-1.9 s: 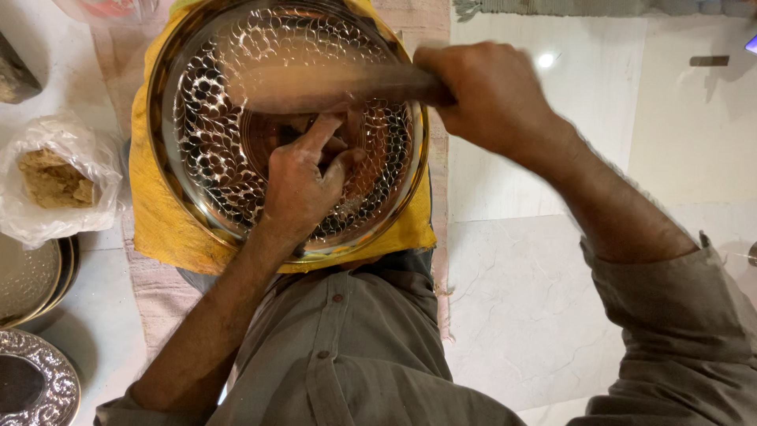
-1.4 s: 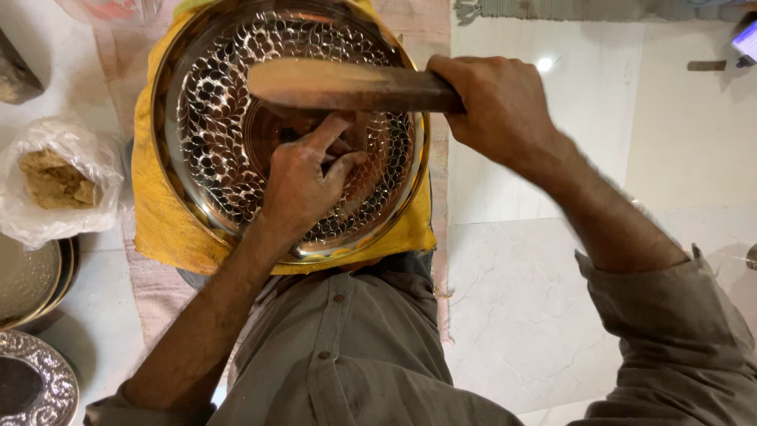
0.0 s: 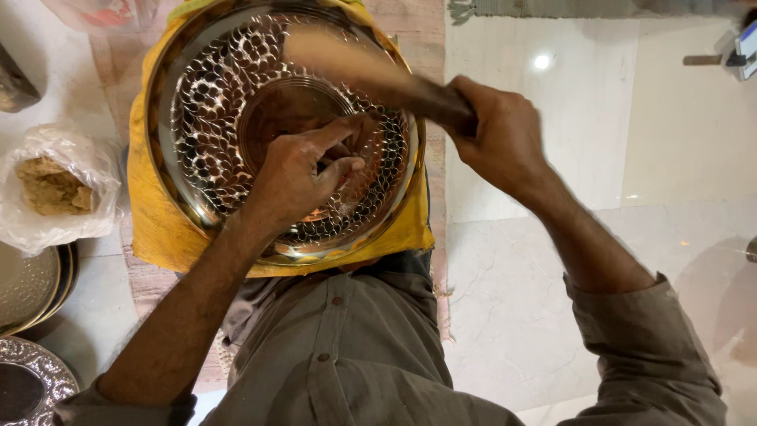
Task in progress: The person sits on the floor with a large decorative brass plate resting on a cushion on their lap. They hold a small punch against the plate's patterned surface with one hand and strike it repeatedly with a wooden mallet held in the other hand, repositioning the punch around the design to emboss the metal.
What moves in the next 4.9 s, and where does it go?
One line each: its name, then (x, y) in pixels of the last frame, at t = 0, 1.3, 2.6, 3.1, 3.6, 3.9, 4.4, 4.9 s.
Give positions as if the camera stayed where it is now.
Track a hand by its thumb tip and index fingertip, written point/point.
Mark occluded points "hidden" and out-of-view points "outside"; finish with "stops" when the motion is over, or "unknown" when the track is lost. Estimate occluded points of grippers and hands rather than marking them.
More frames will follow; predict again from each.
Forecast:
flat wooden mallet: (390, 85) (585, 159) (748, 242) (562, 148) (585, 203) (484, 150) (464, 141) (490, 51)
small metal punch with red band: (358, 140) (343, 132) (339, 142) (343, 143) (344, 142) (362, 138) (368, 132) (377, 132)
left hand: (365, 163)/(365, 117) (351, 152)/(343, 108) (343, 164)/(338, 121) (351, 167)/(339, 122) (352, 165)/(349, 122) (360, 169)/(368, 115) (368, 160)/(381, 111) (374, 160)/(393, 107)
right hand: (445, 118)/(448, 105) (494, 176)/(492, 181) (644, 216)/(613, 200) (561, 152)/(534, 146) (490, 202)/(498, 204) (452, 199)/(466, 193) (451, 180)/(465, 179) (438, 125)/(445, 114)

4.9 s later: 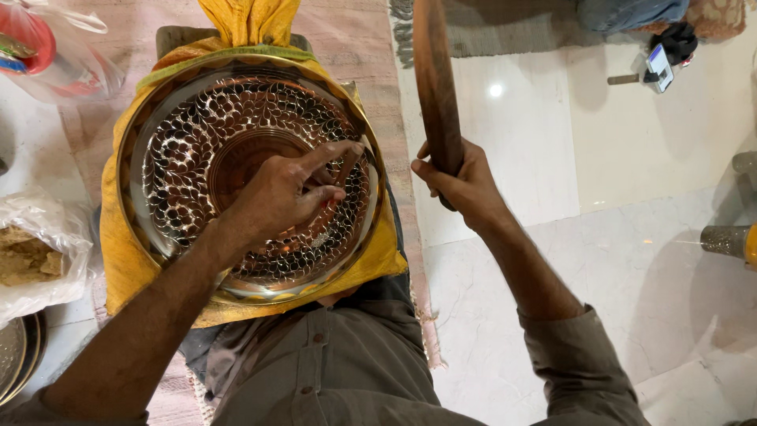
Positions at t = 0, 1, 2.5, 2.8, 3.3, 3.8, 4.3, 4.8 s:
flat wooden mallet: (438, 89) (389, 149) (414, 158) (404, 159) (447, 127) (488, 131) (418, 151) (395, 151)
small metal punch with red band: (345, 169) (347, 178) (343, 158) (356, 175) (359, 173) (362, 176) (347, 146) (343, 153)
left hand: (346, 195)/(358, 144) (347, 194)/(369, 147) (345, 181)/(358, 129) (348, 194)/(373, 156) (335, 188)/(378, 152) (357, 200)/(391, 152) (343, 168)/(363, 122) (347, 176)/(355, 128)
right hand: (401, 157)/(407, 146) (404, 158)/(410, 148) (428, 204)/(443, 197) (435, 190)/(447, 185) (417, 175)/(425, 172) (425, 178)/(431, 174) (427, 201)/(440, 192) (425, 197)/(436, 172)

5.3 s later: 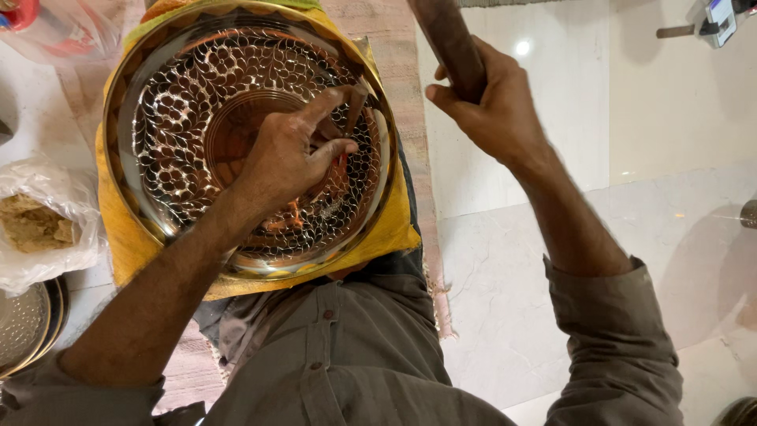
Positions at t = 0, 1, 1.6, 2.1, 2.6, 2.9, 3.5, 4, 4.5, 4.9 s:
flat wooden mallet: (447, 35) (385, 61) (460, 47) (469, 47) (472, 48) (401, 90) (442, 85) (414, 101) (465, 84) (432, 88)
small metal punch with red band: (352, 117) (360, 122) (357, 120) (361, 122) (361, 123) (363, 126) stops
left hand: (357, 138)/(360, 85) (361, 151)/(365, 96) (360, 146)/(369, 90) (359, 152)/(365, 100) (361, 150)/(373, 92) (360, 150)/(374, 96) (360, 146)/(380, 95) (362, 154)/(372, 99) (362, 155)/(375, 102) (361, 147)/(388, 92)
right hand: (432, 92)/(441, 73) (430, 102)/(434, 88) (417, 97)/(428, 85) (427, 108)/(436, 91) (434, 104)/(442, 88) (438, 117)/(444, 111) (444, 126)/(451, 117) (450, 139)/(459, 129) (441, 134)/(450, 125) (442, 129)/(453, 119)

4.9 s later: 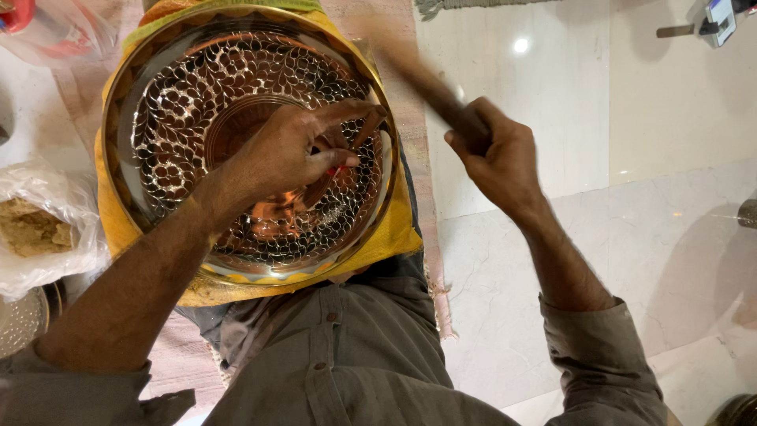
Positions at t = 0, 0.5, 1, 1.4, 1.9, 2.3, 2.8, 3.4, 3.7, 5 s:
flat wooden mallet: (432, 89) (463, 69) (452, 68) (411, 109) (475, 134) (477, 150) (478, 174) (517, 153) (456, 179) (458, 195)
small metal punch with red band: (364, 134) (361, 132) (361, 135) (361, 134) (375, 161) (375, 159) (379, 159) (382, 162) (382, 164) (384, 178)
left hand: (361, 148)/(388, 93) (360, 156)/(376, 104) (353, 156)/(377, 108) (360, 156)/(378, 103) (354, 173)/(390, 145) (358, 169)/(396, 135) (358, 174)/(395, 138) (364, 177)/(409, 146) (365, 178)/(408, 145) (372, 195)/(411, 161)
right hand: (442, 130)/(453, 121) (444, 131)/(456, 115) (429, 129)/(439, 120) (454, 147)/(463, 139) (455, 202)/(464, 176) (468, 204)/(482, 157) (473, 206)/(483, 163) (482, 211)/(507, 165) (483, 219)/(499, 178) (478, 232)/(502, 186)

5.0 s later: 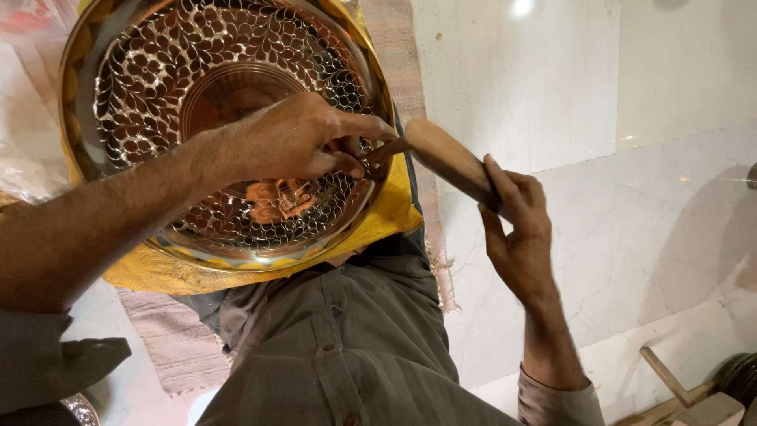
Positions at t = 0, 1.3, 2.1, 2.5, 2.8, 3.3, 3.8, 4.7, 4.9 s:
flat wooden mallet: (459, 168) (505, 169) (523, 169) (549, 184) (457, 178) (438, 97) (438, 32) (429, 77) (464, 56)
small metal punch with red band: (381, 153) (388, 156) (389, 159) (389, 159) (374, 126) (336, 122) (339, 120) (344, 125) (346, 124)
left hand: (369, 171)/(408, 134) (367, 174)/(415, 141) (370, 179)/(417, 145) (367, 179)/(416, 148) (356, 150)/(391, 105) (346, 153)/(340, 98) (345, 154)/(341, 103) (347, 153)/(341, 110) (348, 152)/(349, 102)
right hand: (480, 205)/(504, 157) (478, 206)/(509, 164) (478, 208)/(504, 172) (479, 209)/(519, 179) (463, 219)/(476, 175) (475, 147)/(466, 92) (456, 85)/(456, 13) (477, 86)/(460, 35) (473, 84)/(454, 39)

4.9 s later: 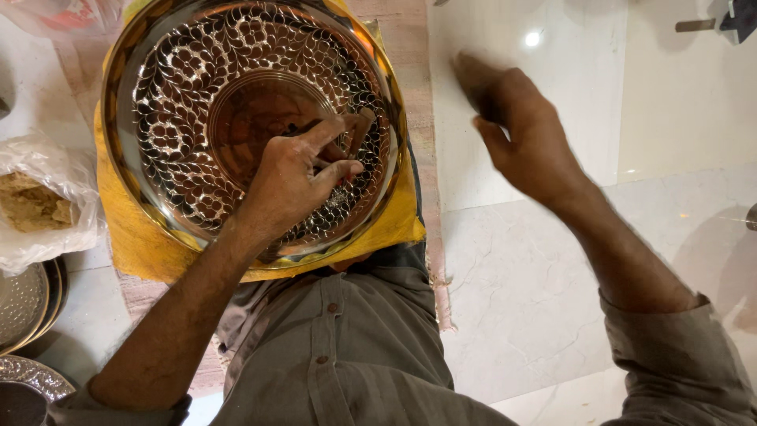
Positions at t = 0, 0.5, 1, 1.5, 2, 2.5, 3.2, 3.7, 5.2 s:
flat wooden mallet: (475, 80) (438, 96) (446, 108) (454, 118) (444, 82) (475, 44) (485, 53) (448, 108) (457, 132)
small metal punch with red band: (358, 136) (362, 137) (364, 139) (363, 141) (353, 144) (355, 143) (361, 144) (365, 149) (101, 152)
left hand: (358, 163)/(362, 116) (365, 168)/(365, 117) (362, 171)/(365, 122) (361, 164)/(371, 119) (356, 172)/(358, 120) (359, 171)/(356, 120) (360, 171)/(365, 117) (362, 172)/(363, 119) (142, 154)/(102, 131)
right hand: (482, 108)/(467, 64) (478, 117)/(467, 79) (482, 132)/(475, 83) (490, 145)/(473, 101) (481, 138)/(464, 81) (480, 111)/(462, 52) (486, 112)/(468, 74) (488, 116)/(474, 75) (423, 169)/(438, 162)

